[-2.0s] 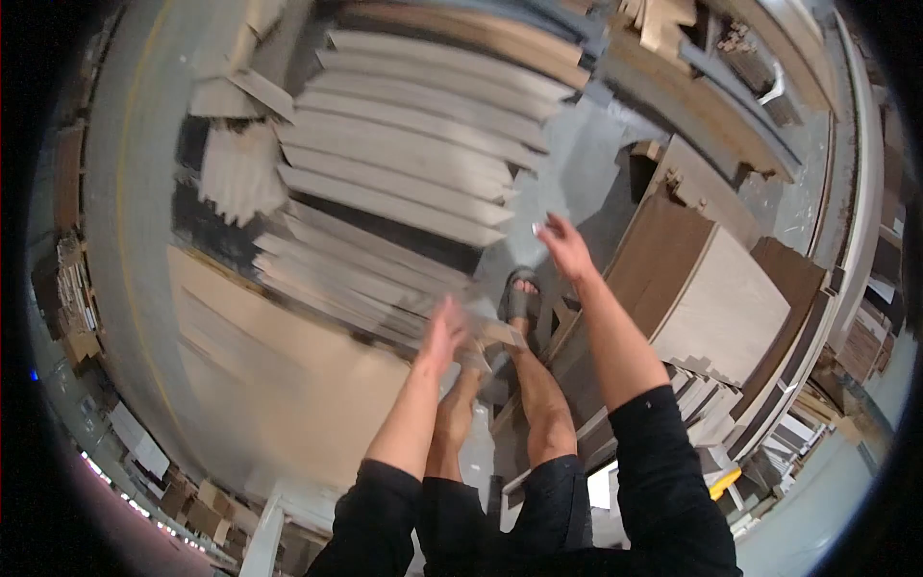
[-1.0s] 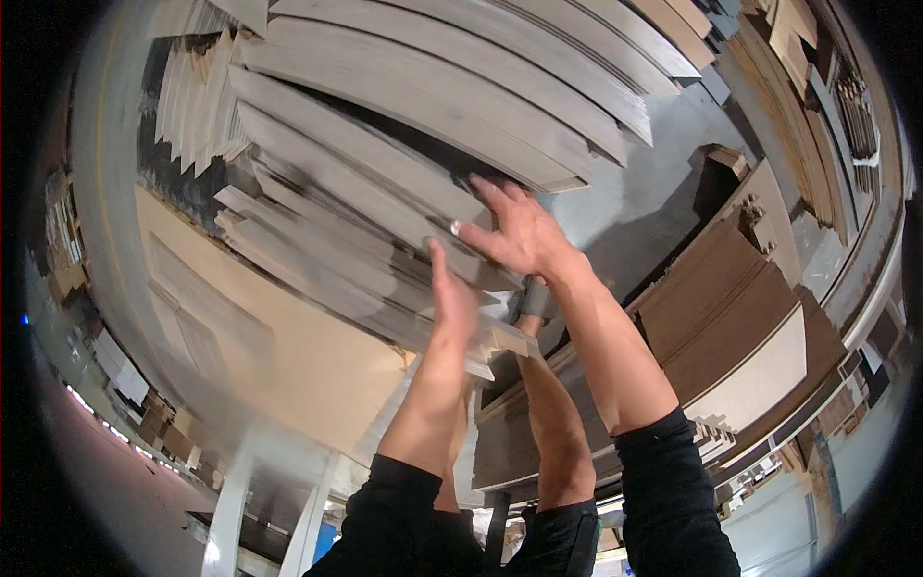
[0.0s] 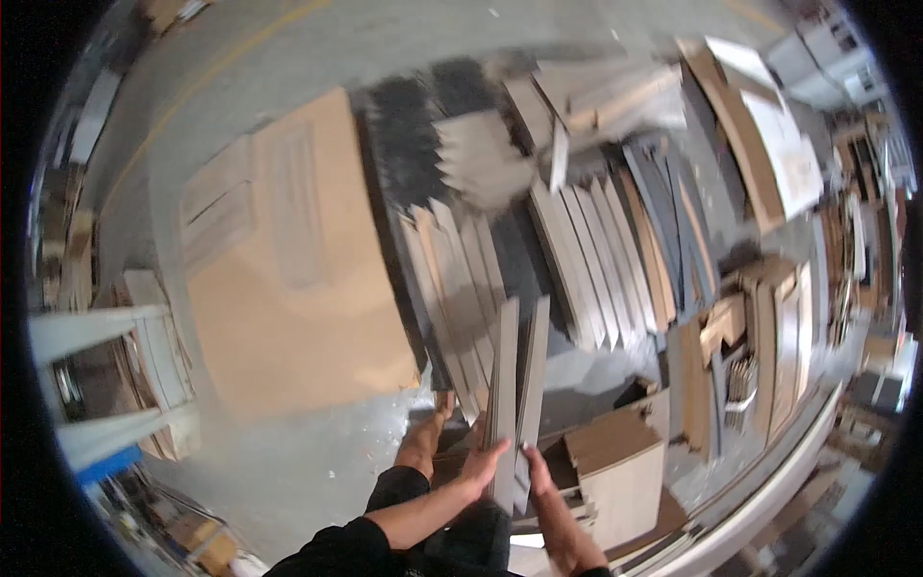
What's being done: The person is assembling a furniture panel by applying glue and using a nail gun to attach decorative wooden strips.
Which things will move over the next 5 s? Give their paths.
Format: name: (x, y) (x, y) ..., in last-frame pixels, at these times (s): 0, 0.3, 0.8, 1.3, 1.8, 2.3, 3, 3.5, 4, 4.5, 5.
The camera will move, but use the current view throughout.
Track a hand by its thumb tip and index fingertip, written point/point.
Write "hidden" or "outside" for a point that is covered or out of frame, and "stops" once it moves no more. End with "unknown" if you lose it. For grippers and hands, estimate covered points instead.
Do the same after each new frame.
bundle of long grey mitred strips: (519, 397) (471, 451) (221, 475) (207, 527) (189, 547) (167, 548) (161, 554) (150, 545) (155, 556) (172, 566) (170, 563)
left hand: (503, 438)/(494, 436) (477, 489)/(481, 473) (268, 506)/(302, 485) (222, 526)/(238, 507) (195, 543)/(198, 529) (172, 543)/(178, 532) (162, 547)/(165, 540) (151, 538)/(155, 533) (152, 546)/(155, 543) (169, 560)/(174, 556) (161, 545)/(167, 550)
right hand: (526, 444)/(507, 445) (525, 471)/(506, 466) (283, 473)/(295, 475) (213, 510)/(230, 513) (191, 531)/(203, 532) (165, 534)/(173, 534) (157, 539)/(163, 540) (146, 534)/(150, 535) (151, 542)/(155, 543) (168, 557)/(171, 555) (163, 545)/(164, 546)

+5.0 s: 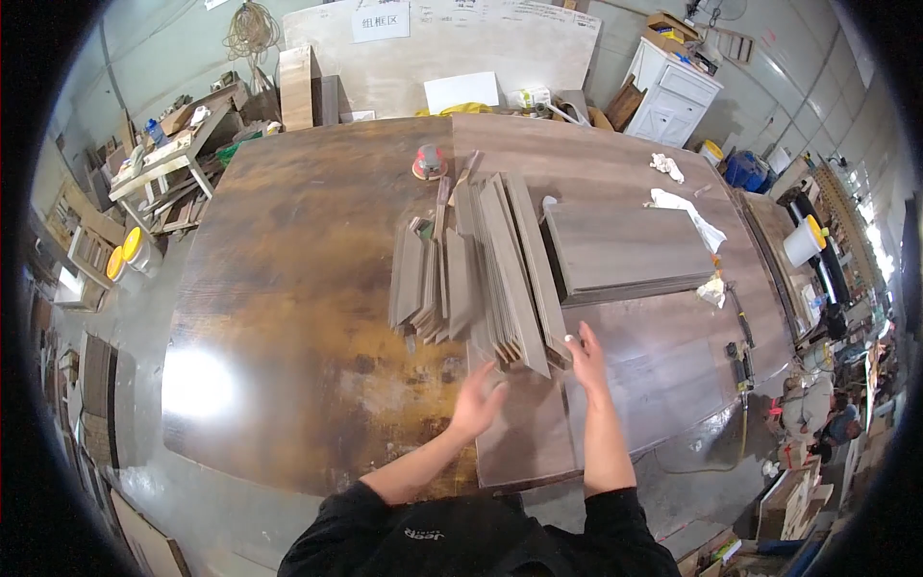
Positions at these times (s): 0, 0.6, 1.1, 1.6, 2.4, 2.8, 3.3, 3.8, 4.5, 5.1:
bunch of five long mitred strips: hidden hidden hidden hidden (532, 261) (536, 269) (562, 302) (571, 332) (759, 358) (752, 369)
left hand: (504, 387)/(492, 361) (374, 478)/(358, 460) (375, 469)/(361, 453) (445, 464)/(437, 448) (502, 463)/(489, 449) (498, 457)/(486, 445) (539, 390)/(542, 383) (591, 385)/(574, 368) (764, 376)/(754, 359) (735, 324)/(724, 295)
right hand: (567, 340)/(581, 324) (452, 502)/(450, 486) (425, 507)/(425, 485) (584, 517)/(595, 503) (536, 352)/(542, 301) (547, 347)/(551, 301) (572, 398)/(583, 345) (614, 465)/(629, 413) (756, 405)/(753, 384) (756, 407)/(742, 401)

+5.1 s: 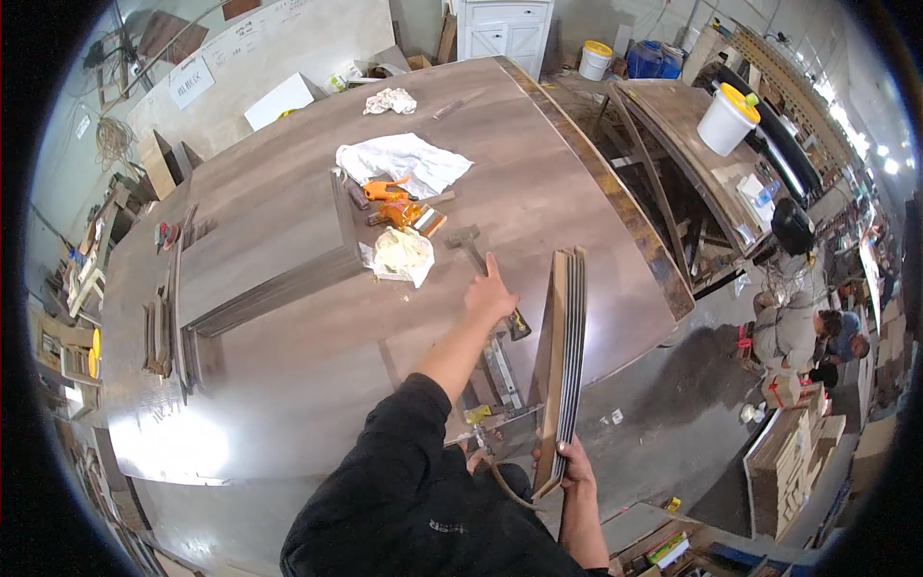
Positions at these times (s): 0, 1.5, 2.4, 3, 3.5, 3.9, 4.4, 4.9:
bunch of five long mitred strips: (562, 368) (534, 308) (526, 308) (528, 306) (531, 305) (535, 304) (532, 308) (524, 307)
hammer with black and yellow handle: (487, 277) (428, 183) stops
yellow pneumatic nail gun: (487, 382) (465, 363) (431, 383) stops
left hand: (519, 294)/(487, 251) (528, 374)/(522, 352) (531, 344)/(514, 312) (534, 358)/(521, 323) (538, 353)/(527, 323) (547, 346)/(538, 315) (546, 357)/(534, 323) (541, 345)/(529, 315)
right hand: (558, 441)/(551, 420) (554, 372)/(547, 364) (583, 331)/(590, 321) (568, 351)/(576, 323) (558, 350)/(560, 325) (571, 340)/(573, 316) (590, 318)/(602, 293) (578, 346)/(583, 322)

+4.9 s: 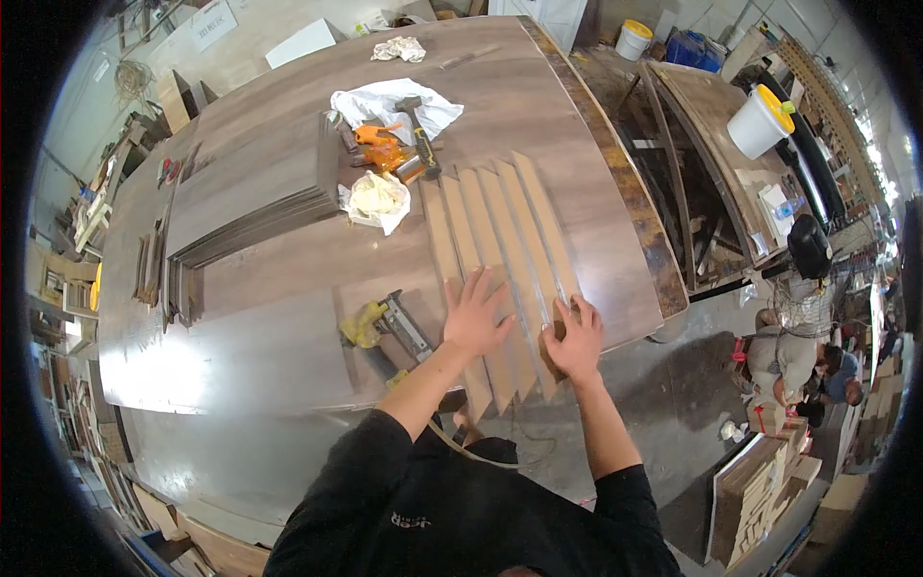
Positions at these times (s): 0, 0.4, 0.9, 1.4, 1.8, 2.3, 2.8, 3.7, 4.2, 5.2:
bunch of four long mitred strips: hidden hidden hidden (175, 241) (166, 241) (152, 268) (343, 253) (574, 254) stops
left hand: (510, 318)/(504, 283) (500, 315)/(497, 287) (249, 339)/(238, 322) (192, 278)/(174, 274) (174, 284)/(167, 282) (153, 330)/(156, 320) (326, 379)/(326, 357) (557, 328)/(553, 325) (545, 317)/(546, 317) (502, 362)/(502, 330)
right hand: (550, 326)/(560, 301) (549, 333)/(562, 306) (482, 366)/(497, 347) (341, 385)/(343, 363) (342, 372)/(343, 353) (241, 362)/(255, 343) (414, 325)/(449, 299) (583, 289)/(580, 273) (619, 267)/(619, 248) (608, 264)/(616, 250)

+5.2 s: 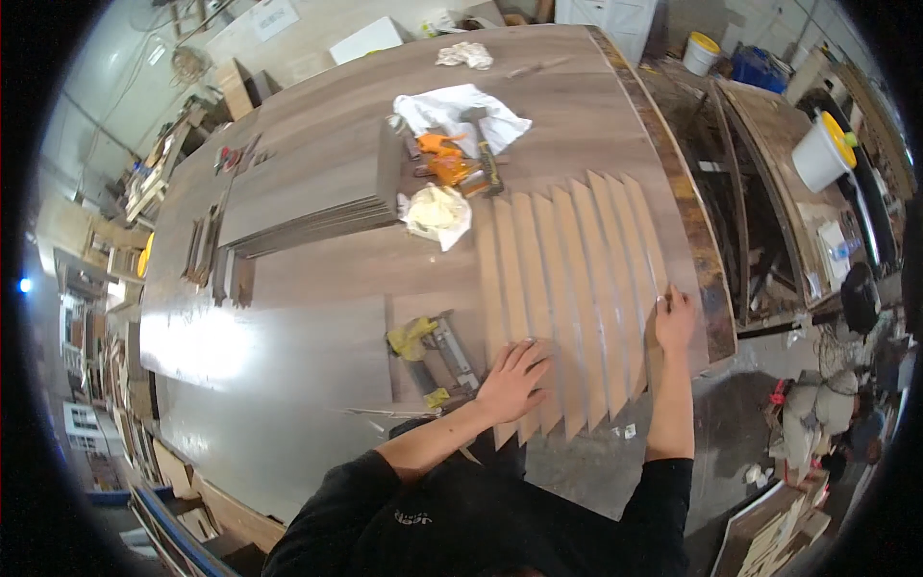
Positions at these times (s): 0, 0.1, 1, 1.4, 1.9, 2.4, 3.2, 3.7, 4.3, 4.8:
plastic bag of cream glue: (436, 212) (436, 212) (433, 205) (442, 387) (526, 396) (397, 382) (304, 372) (305, 361) (345, 389) (368, 380)
bunch of short mitred strips: (195, 251) (195, 251) (195, 251) (195, 251) (195, 251) (195, 251) (203, 239) (177, 240) (311, 265) (330, 271)
left hand: (543, 389)/(547, 357) (544, 381)/(545, 350) (417, 195)/(420, 184) (415, 368)/(431, 343) (331, 342)/(336, 338) (234, 295)/(233, 287) (205, 254)/(199, 251) (180, 262)/(178, 257) (302, 280)/(304, 261) (322, 292)/(329, 264)
right hand: (661, 299)/(671, 284) (665, 301)/(679, 287) (533, 422)/(554, 407) (500, 379)/(486, 333) (552, 388)/(527, 351) (416, 373)/(393, 369) (313, 362)/(301, 365) (318, 353)/(301, 352) (359, 388)/(343, 383) (379, 388)/(370, 372)

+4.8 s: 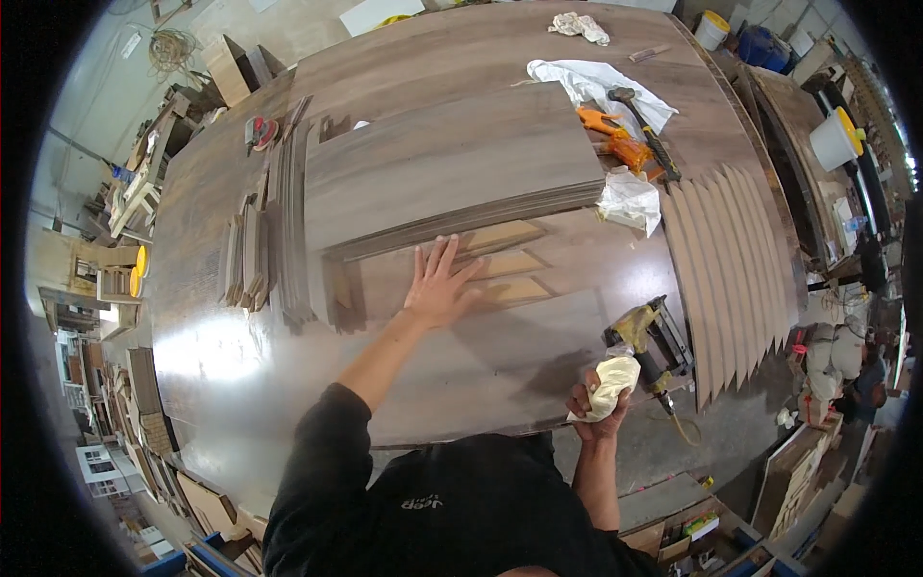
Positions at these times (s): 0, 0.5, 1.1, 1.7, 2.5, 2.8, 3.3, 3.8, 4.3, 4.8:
plastic bag of cream glue: (609, 385) (591, 365) (593, 369) (608, 370) (589, 361) (595, 367) (607, 364) (600, 355) (593, 351) (582, 382)
bunch of short mitred strips: (490, 265) (455, 272) (463, 271) (474, 272) (481, 267) (490, 266) (500, 261) (500, 258) (482, 259) (502, 253)
left hand: (478, 293)/(480, 257) (421, 290)/(416, 263) (524, 284)/(539, 258) (454, 297)/(455, 264) (502, 306)/(507, 274) (544, 296)/(553, 276) (548, 281)/(562, 259) (578, 264)/(581, 237) (454, 288)/(449, 257) (449, 286)/(451, 258)
right hand: (633, 389)/(602, 376) (613, 365)/(582, 350) (614, 375)/(578, 361) (630, 376)/(594, 367) (609, 366)/(579, 349) (609, 375)/(583, 356) (620, 372)/(593, 355) (618, 360)/(586, 351) (611, 352)/(581, 338) (605, 387)/(572, 373)

